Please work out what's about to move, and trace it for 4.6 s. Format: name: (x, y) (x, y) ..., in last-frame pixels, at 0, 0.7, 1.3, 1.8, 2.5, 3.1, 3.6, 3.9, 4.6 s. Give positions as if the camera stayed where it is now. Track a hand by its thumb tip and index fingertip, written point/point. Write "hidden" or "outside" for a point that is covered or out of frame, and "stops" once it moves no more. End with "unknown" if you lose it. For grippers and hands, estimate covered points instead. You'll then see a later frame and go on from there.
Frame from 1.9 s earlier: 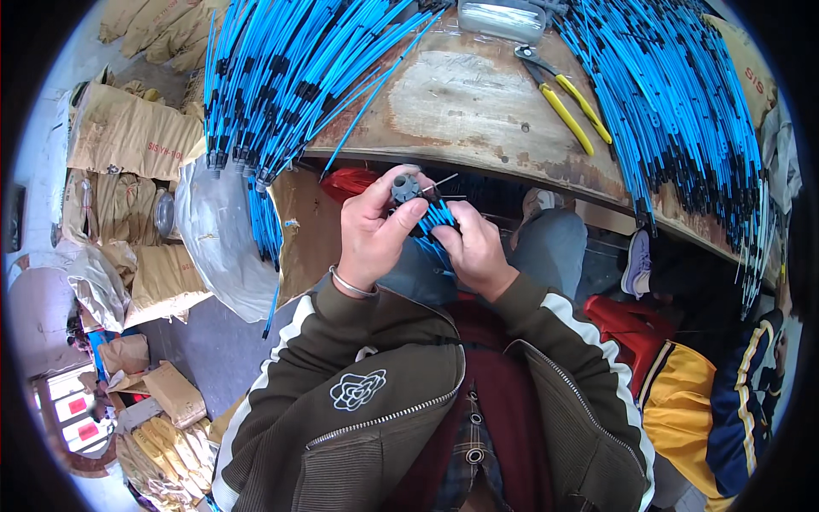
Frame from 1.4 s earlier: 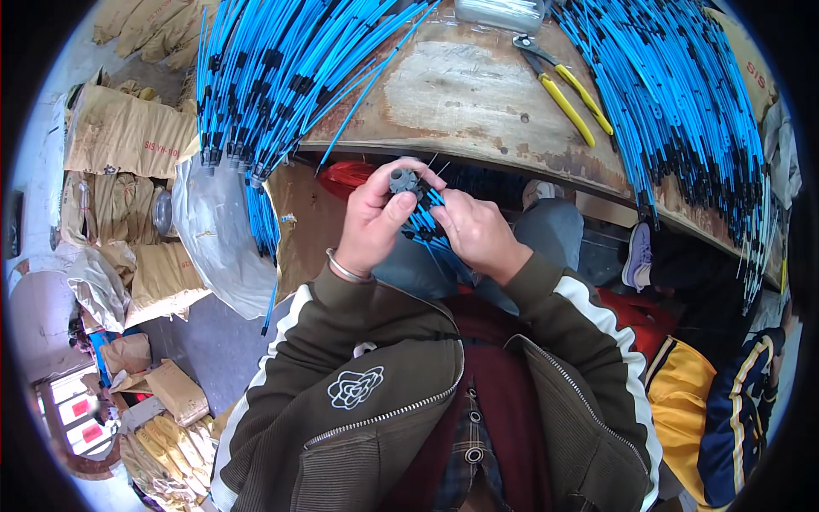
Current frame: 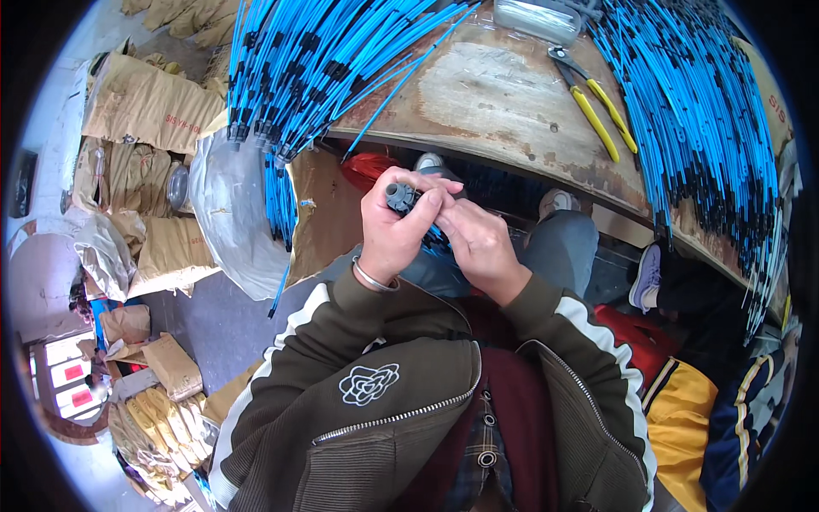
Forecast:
blue umbrella rib assembly with gray hub: (422, 223) (429, 243) (444, 233) (479, 222) (508, 212) (528, 232) (514, 245) (495, 233) (436, 240)
pile of loose blue ribs with black tips: (688, 118) (688, 118) (688, 118) (688, 118) (689, 115) (658, 95) (681, 114) (678, 102) (678, 102)
left hand: (436, 191)/(429, 188) (439, 233)/(439, 216) (449, 219)/(447, 211) (470, 189)/(460, 187) (500, 179)/(489, 174) (521, 196)/(513, 192) (502, 201)/(492, 200) (490, 198)/(482, 197) (448, 222)/(440, 217)
right hand: (437, 225)/(434, 214) (451, 228)/(447, 216) (463, 226)/(463, 221) (779, 183)/(775, 176) (758, 137)/(742, 153) (731, 103)/(724, 121) (763, 137)/(760, 151) (778, 212)/(777, 193) (622, 166)/(637, 133)

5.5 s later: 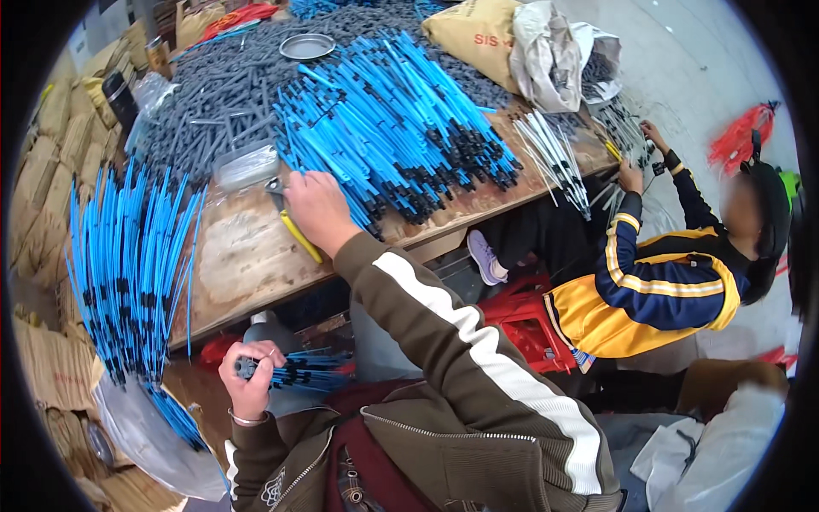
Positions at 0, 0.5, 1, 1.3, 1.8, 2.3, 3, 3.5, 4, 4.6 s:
blue umbrella rib assembly with gray hub: (294, 371) (309, 363) (294, 366) (292, 366) (284, 358) (273, 365) (282, 358) (292, 365) (287, 360) (295, 352)
yellow-handled pliers: (292, 220) (292, 220) (290, 204) (293, 205) (341, 309) (343, 306) (327, 315) (366, 357) (362, 352) (358, 335)
left hand: (271, 358)/(264, 358) (282, 351)/(275, 350) (268, 352)/(259, 352) (260, 350)/(254, 336) (257, 343)/(254, 331) (298, 364)/(277, 335) (309, 352)/(285, 323) (324, 380)/(309, 347) (322, 379)/(308, 346) (327, 364)/(312, 338)
right hand: (288, 201)/(296, 184) (317, 181)/(318, 168) (283, 229)/(285, 216) (288, 223)/(284, 212) (339, 351)/(316, 309) (368, 305)/(338, 297) (354, 312)/(320, 316) (410, 377)/(365, 369) (407, 372)/(370, 362) (399, 350)/(355, 325)

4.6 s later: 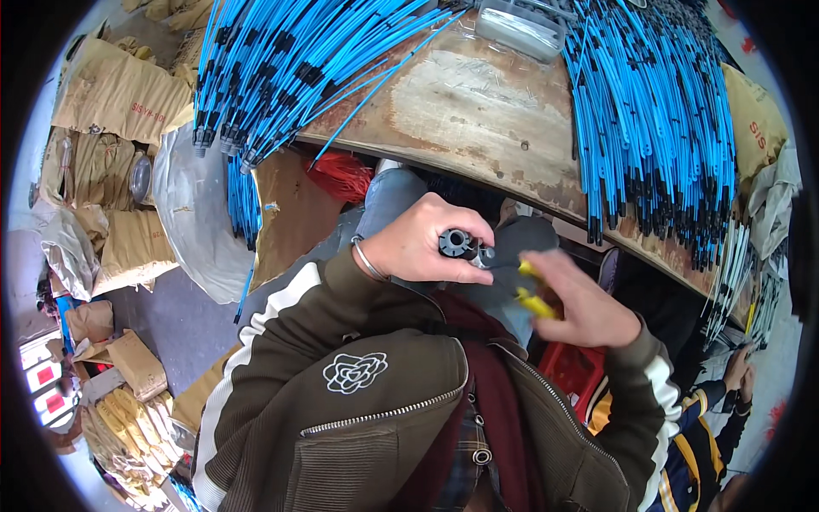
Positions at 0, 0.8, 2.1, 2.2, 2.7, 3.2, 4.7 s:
blue umbrella rib assembly with gray hub: (454, 248) (467, 254) (457, 255) (460, 256) (451, 249) (407, 274) (418, 244)
yellow-handled pliers: (522, 280) (535, 277) (529, 274) (533, 277) (522, 239) (472, 264) (482, 186)
left hand: (478, 287)/(486, 251) (493, 288)/(499, 252) (493, 273)/(494, 246) (497, 273)/(496, 246) (478, 306)/(507, 180) (414, 342)/(465, 195) (428, 243)/(423, 224)
right hand: (541, 326)/(526, 268) (565, 305)/(548, 243) (544, 307)/(541, 293) (548, 309)/(545, 293) (473, 284)/(485, 231) (431, 291)/(446, 240) (443, 223)/(469, 179)

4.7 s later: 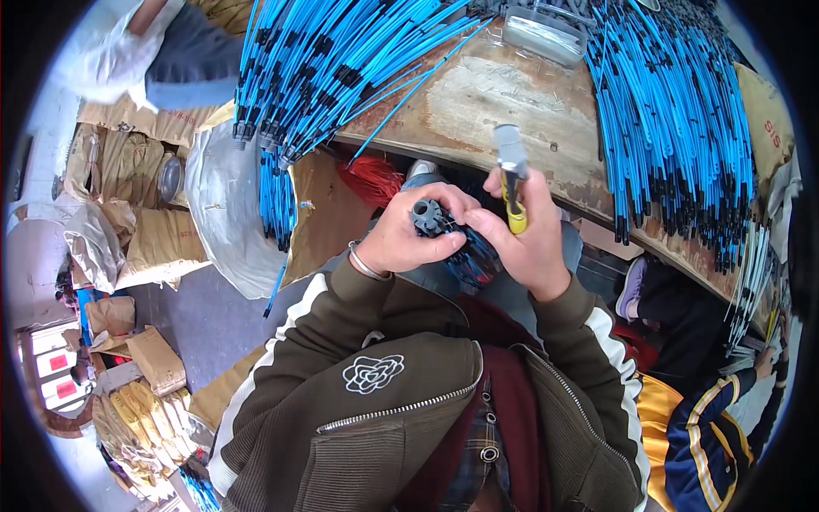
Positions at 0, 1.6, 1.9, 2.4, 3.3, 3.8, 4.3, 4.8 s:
blue umbrella rib assembly with gray hub: (453, 241) (458, 260) (455, 251) (468, 261) (460, 255) (445, 253) (445, 219) (491, 193)
yellow-handled pliers: (513, 186) (519, 316) (533, 284) (546, 289) (531, 286) (518, 294) (552, 124) (541, 139)
left hand: (462, 240)/(458, 221) (478, 309)/(496, 264) (481, 288)/(489, 245) (487, 301)/(502, 261) (487, 288)/(491, 255) (480, 283)/(480, 252) (471, 194)/(464, 146) (375, 94)/(448, 98)
right hand: (477, 221)/(501, 179) (536, 375)/(490, 330) (560, 328)/(549, 277) (579, 321)/(564, 268) (556, 314)/(544, 269) (547, 337)/(553, 299) (560, 169)/(578, 145) (489, 233)/(487, 182)

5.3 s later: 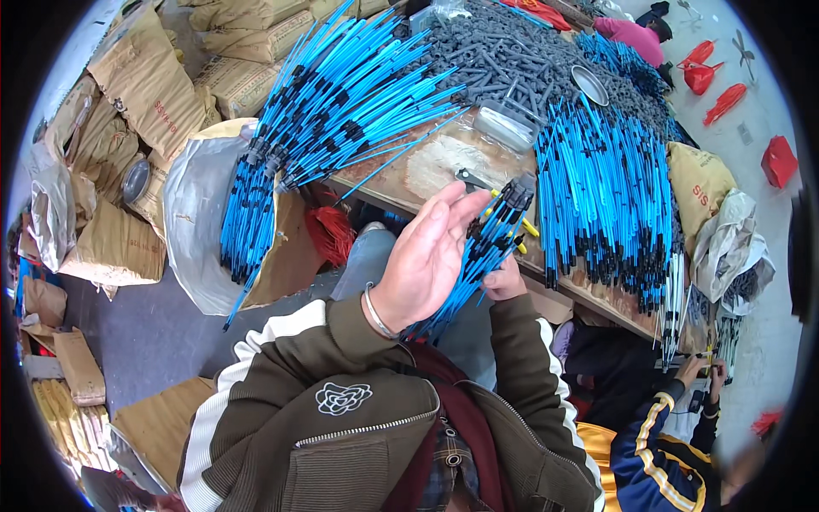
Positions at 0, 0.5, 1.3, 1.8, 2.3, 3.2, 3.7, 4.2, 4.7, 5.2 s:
blue umbrella rib assembly with gray hub: (479, 253) (372, 218) (498, 285) (437, 291) (431, 339) (358, 255) (382, 255) (393, 226) (385, 230) (468, 259)
left hand: (431, 204)/(469, 183) (351, 170)/(346, 160) (412, 248)/(440, 267) (425, 323)/(429, 281) (415, 342)/(430, 319) (317, 245)/(344, 228) (401, 275)/(401, 240) (405, 241)/(404, 217) (397, 230)/(396, 219) (456, 282)/(464, 250)
right hand: (482, 278)/(465, 228) (398, 306)/(434, 223) (480, 303)/(516, 265) (435, 315)/(448, 282) (437, 346)/(438, 322) (438, 319)/(440, 295) (474, 322)/(469, 319) (499, 343)/(503, 316) (430, 327)/(431, 310) (471, 345)/(474, 351)

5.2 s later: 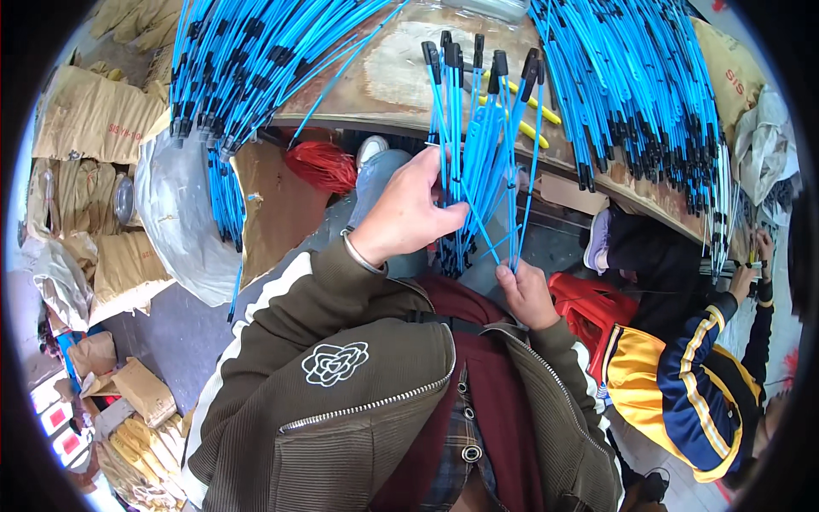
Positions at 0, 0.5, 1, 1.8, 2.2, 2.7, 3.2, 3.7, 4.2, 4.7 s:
blue umbrella rib assembly with gray hub: (476, 166) (453, 155) (461, 162) (456, 167) (466, 173) (460, 169) (421, 249) (435, 244) (438, 255) (452, 238)
left hand: (463, 203)/(466, 159) (424, 188)/(444, 143) (413, 167)/(441, 147) (402, 147)/(432, 133) (424, 160)/(453, 149) (421, 149)/(455, 135) (406, 221)/(433, 188) (413, 253)/(427, 227) (438, 230)/(439, 238) (448, 214)/(451, 224)
right hand: (500, 269)/(505, 274) (470, 262)/(476, 262) (466, 258)/(470, 256) (476, 277)/(481, 273) (525, 224)/(541, 182) (453, 190)/(473, 129) (430, 266)/(437, 216) (446, 257)/(451, 226) (438, 256)/(442, 230) (460, 240)/(468, 223)

